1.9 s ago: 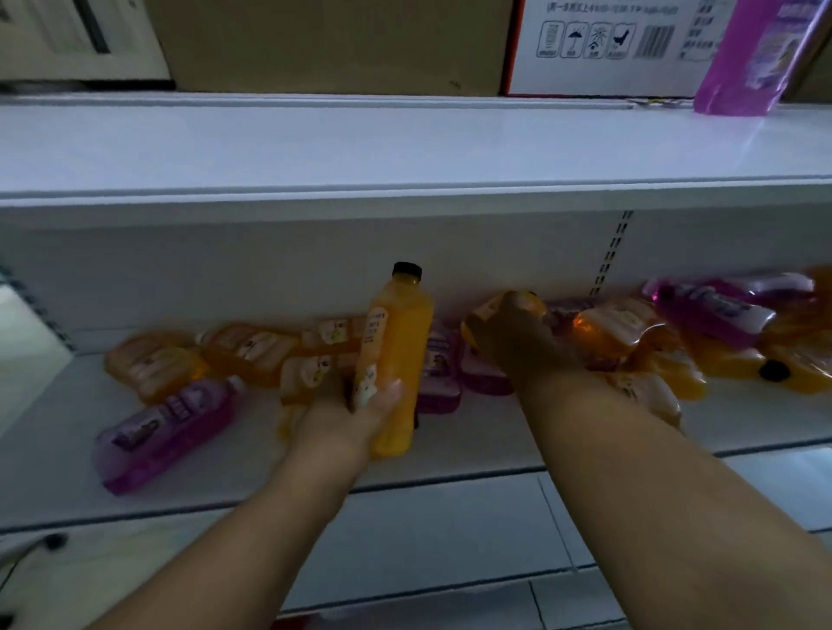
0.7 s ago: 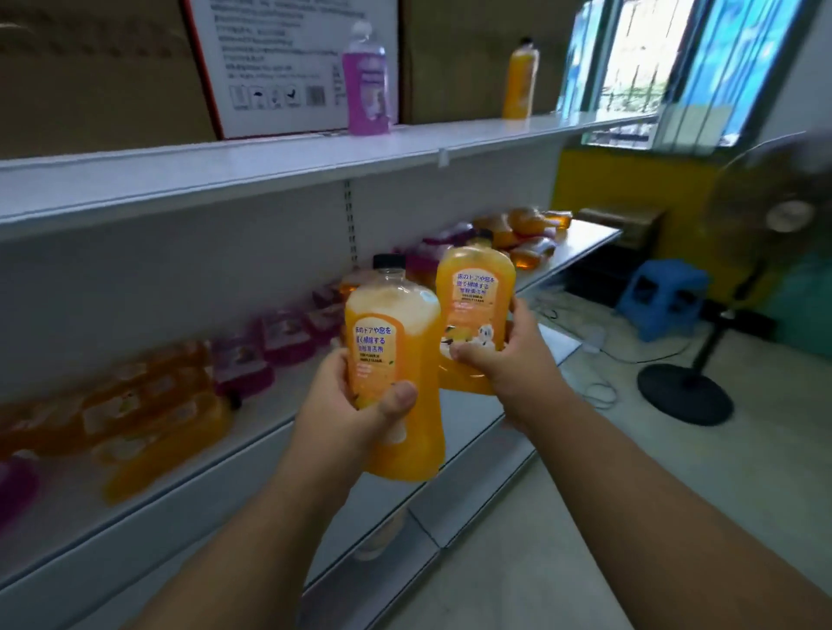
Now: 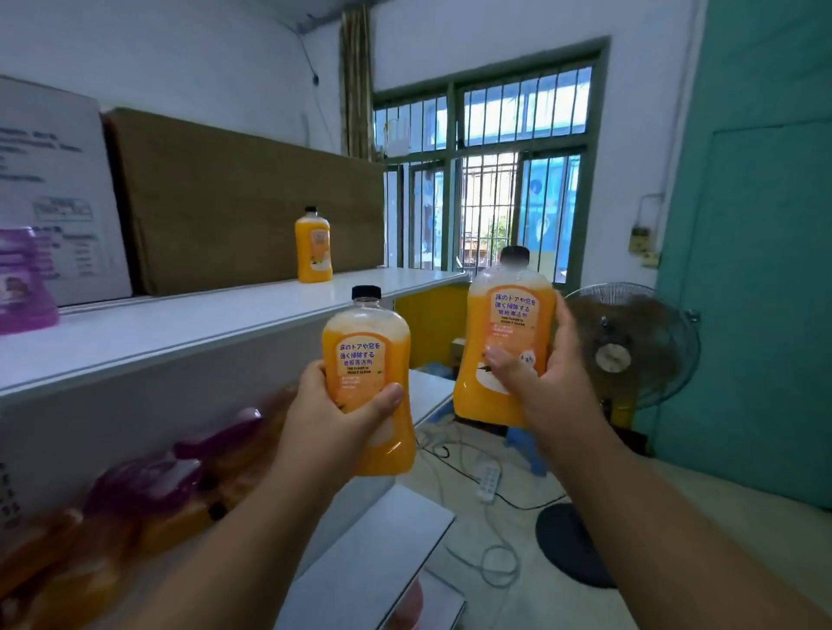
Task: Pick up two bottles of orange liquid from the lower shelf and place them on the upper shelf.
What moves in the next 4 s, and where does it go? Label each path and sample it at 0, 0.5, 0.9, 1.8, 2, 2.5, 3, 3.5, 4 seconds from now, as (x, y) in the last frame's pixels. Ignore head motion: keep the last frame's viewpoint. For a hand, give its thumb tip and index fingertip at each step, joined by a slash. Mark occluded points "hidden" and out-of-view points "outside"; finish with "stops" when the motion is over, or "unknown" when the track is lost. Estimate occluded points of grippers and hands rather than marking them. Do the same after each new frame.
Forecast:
orange bottle with black cap: (368, 386) (444, 254) (402, 244) (363, 247) (351, 248) (340, 249) stops
orange bottle with black cap: (506, 342) (513, 257) (455, 239) (392, 253) (386, 254) (379, 254) (366, 253) (349, 251) (356, 248)
left hand: (396, 384)/(346, 355) (457, 249)/(432, 242) (423, 243)/(391, 235) (376, 253)/(371, 211) (364, 253)/(359, 212) (352, 252)/(347, 211) (389, 260)/(368, 240) (398, 276)/(373, 280) (400, 273)/(378, 273)
right hand: (488, 345)/(553, 287) (502, 259)/(540, 219) (457, 243)/(484, 204) (403, 255)/(413, 215) (397, 256)/(406, 213) (388, 256)/(399, 212) (380, 257)/(381, 214) (362, 256)/(369, 214) (375, 250)/(381, 212)

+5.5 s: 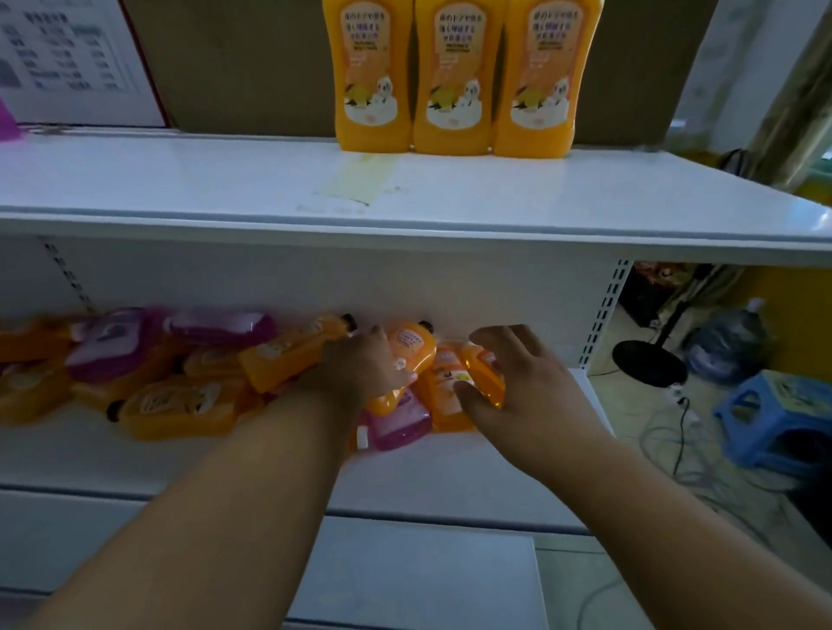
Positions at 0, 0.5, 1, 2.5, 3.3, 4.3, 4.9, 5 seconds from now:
orange bottle with black cap: (400, 361) (237, 428) (13, 447) (723, 101) (650, 85) (615, 81) (642, 63) (642, 63)
orange bottle with black cap: (294, 351) (294, 351) (272, 338) hidden outside (772, 73) (531, 34) (454, 48)
left hand: (413, 370)/(373, 333) (237, 469)/(200, 401) outside outside (710, 111)/outside (658, 83)/outside (459, 154)/(423, 121) (399, 154)/(379, 122)
right hand: (452, 385)/(465, 335) (342, 371)/(353, 336) (255, 333)/(309, 326) unknown

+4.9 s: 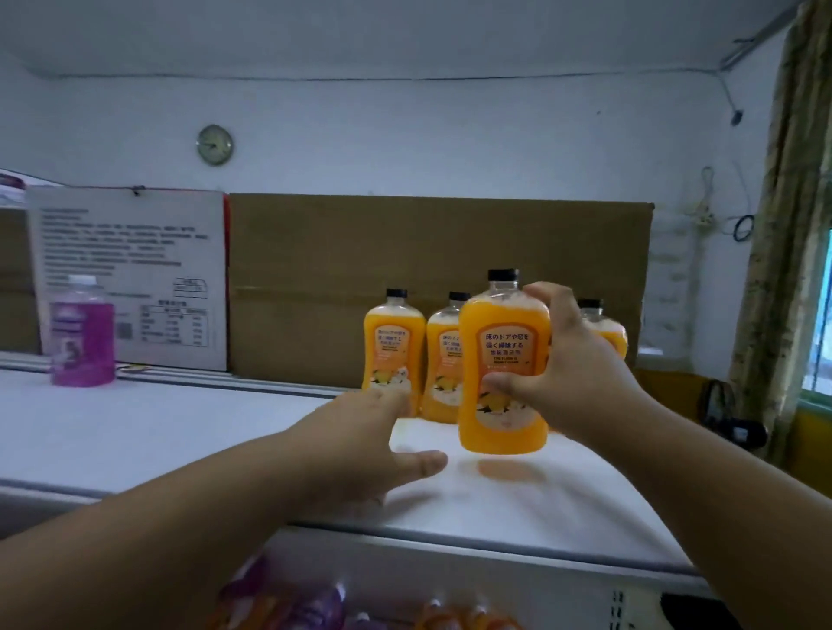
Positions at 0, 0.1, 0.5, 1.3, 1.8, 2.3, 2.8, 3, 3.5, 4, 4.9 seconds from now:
orange bottle with black cap: (503, 366) (455, 368) (405, 368) (387, 364) (383, 412) (383, 412) (383, 412) (383, 412) (383, 412) (383, 412) hidden
left hand: (452, 461)/(427, 416) (405, 459)/(393, 414) (366, 454)/(344, 424) (358, 454)/(346, 423) outside outside outside/(445, 594) outside/(433, 594) outside outside unknown
right hand: (478, 378)/(520, 286) (423, 375)/(466, 289) (376, 365)/(412, 307) (367, 373)/(402, 308) outside/(395, 586) outside outside outside outside outside outside

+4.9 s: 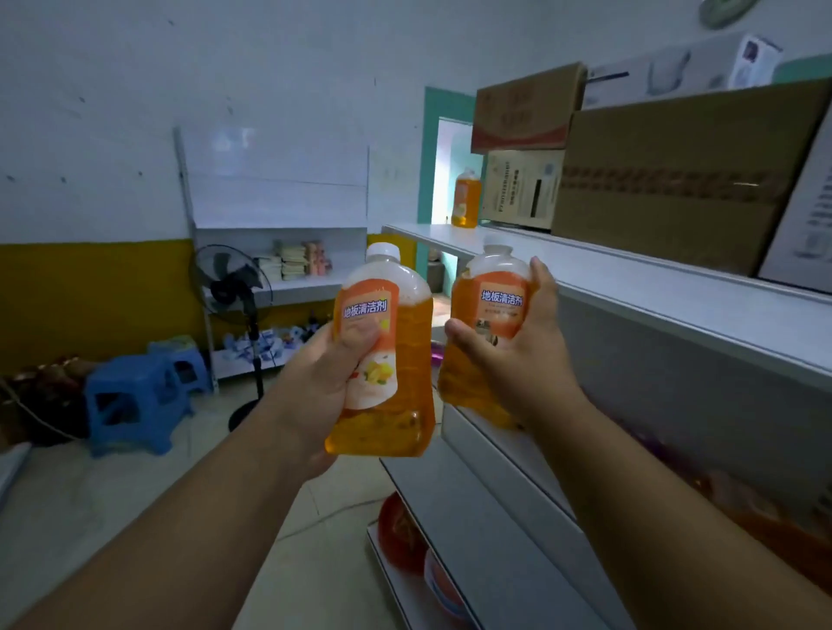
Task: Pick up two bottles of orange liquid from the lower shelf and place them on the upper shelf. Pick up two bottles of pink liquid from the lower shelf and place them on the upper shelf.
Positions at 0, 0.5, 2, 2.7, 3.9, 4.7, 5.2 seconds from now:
orange bottle with white cap: (381, 355) (379, 222) (486, 203) (490, 203) (484, 210) stops
orange bottle with white cap: (490, 335) (442, 208) (502, 211) (504, 210) (512, 206) (508, 215) (508, 215)
left hand: (381, 326)/(391, 323) (361, 193)/(377, 200) (480, 208)/(489, 168) (486, 206)/(495, 169) (462, 233)/(466, 235) (399, 298)/(410, 300) (436, 347)/(445, 337)
right hand: (447, 321)/(536, 248) (410, 199)/(453, 150) (475, 212)/(501, 169) (480, 211)/(504, 169) (491, 209)/(517, 169) (382, 244)/(402, 218) (416, 301)/(437, 291)

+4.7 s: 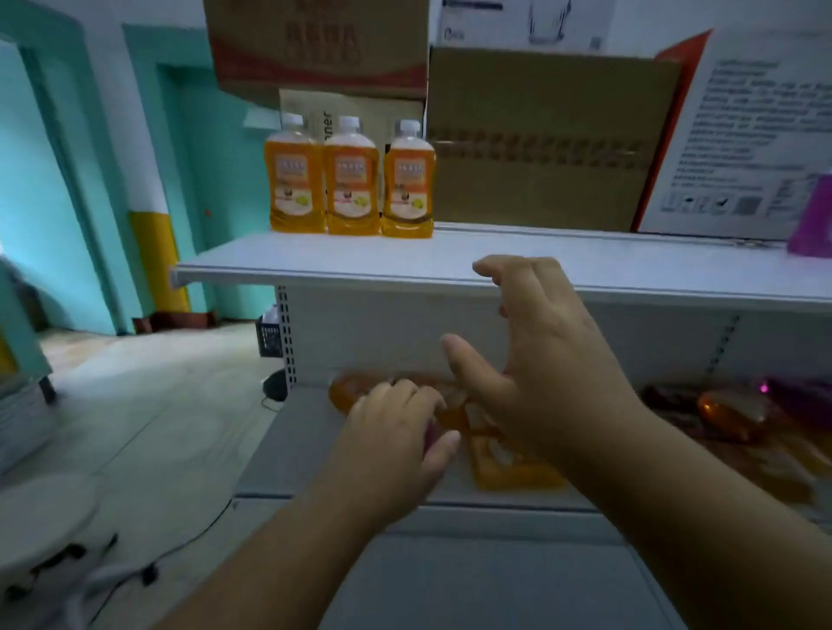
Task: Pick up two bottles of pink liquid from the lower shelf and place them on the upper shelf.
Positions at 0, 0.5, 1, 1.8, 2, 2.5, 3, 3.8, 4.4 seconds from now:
pink bottle with white cap: hidden (409, 437) (429, 449) (534, 456) (541, 456) (577, 475) outside outside outside
pink bottle with white cap: hidden (542, 402) (542, 402) (583, 420) (582, 427) (677, 450) outside outside outside
left hand: (459, 432)/(439, 417) (404, 449)/(389, 422) (433, 452)/(425, 439) (596, 440)/(553, 435) (614, 439)/(560, 430) (633, 468)/(596, 443) outside outside outside
right hand: (445, 342)/(467, 258) (430, 408)/(450, 370) (486, 428)/(507, 405) (555, 418)/(577, 404) (550, 419)/(574, 405) (650, 464)/(675, 446) outside outside outside

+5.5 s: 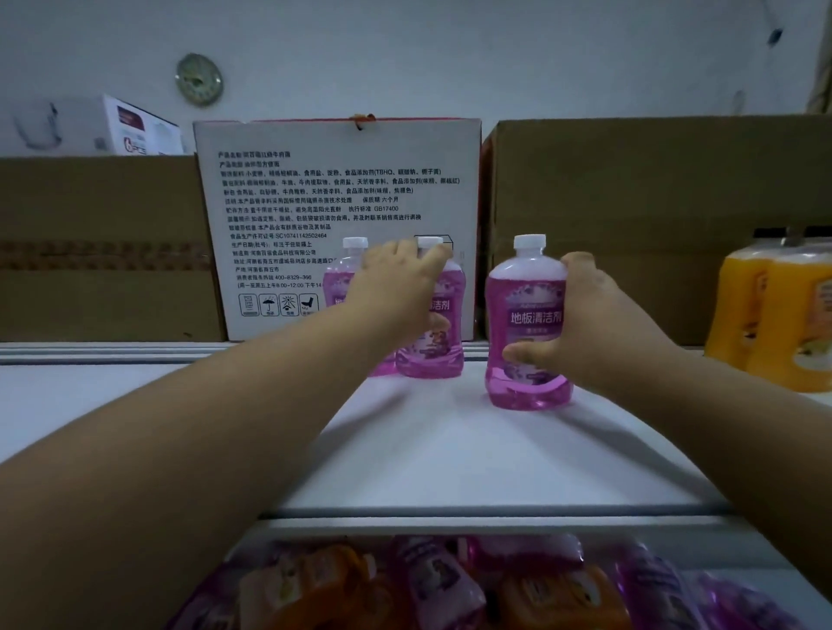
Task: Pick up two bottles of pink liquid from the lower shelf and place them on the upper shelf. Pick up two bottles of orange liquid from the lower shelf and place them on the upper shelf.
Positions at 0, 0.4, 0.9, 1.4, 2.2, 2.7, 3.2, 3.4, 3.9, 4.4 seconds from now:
pink bottle with white cap: (528, 326) (523, 325) (499, 313) (497, 311) (507, 357) stops
left hand: (452, 323)/(443, 246) (452, 322)/(441, 241) (483, 404)/(457, 393) (481, 405)/(455, 395) outside outside outside outside outside outside
right hand: (502, 353)/(541, 274) (508, 355)/(541, 251) (486, 334)/(511, 255) (486, 335)/(511, 253) outside outside outside outside outside outside

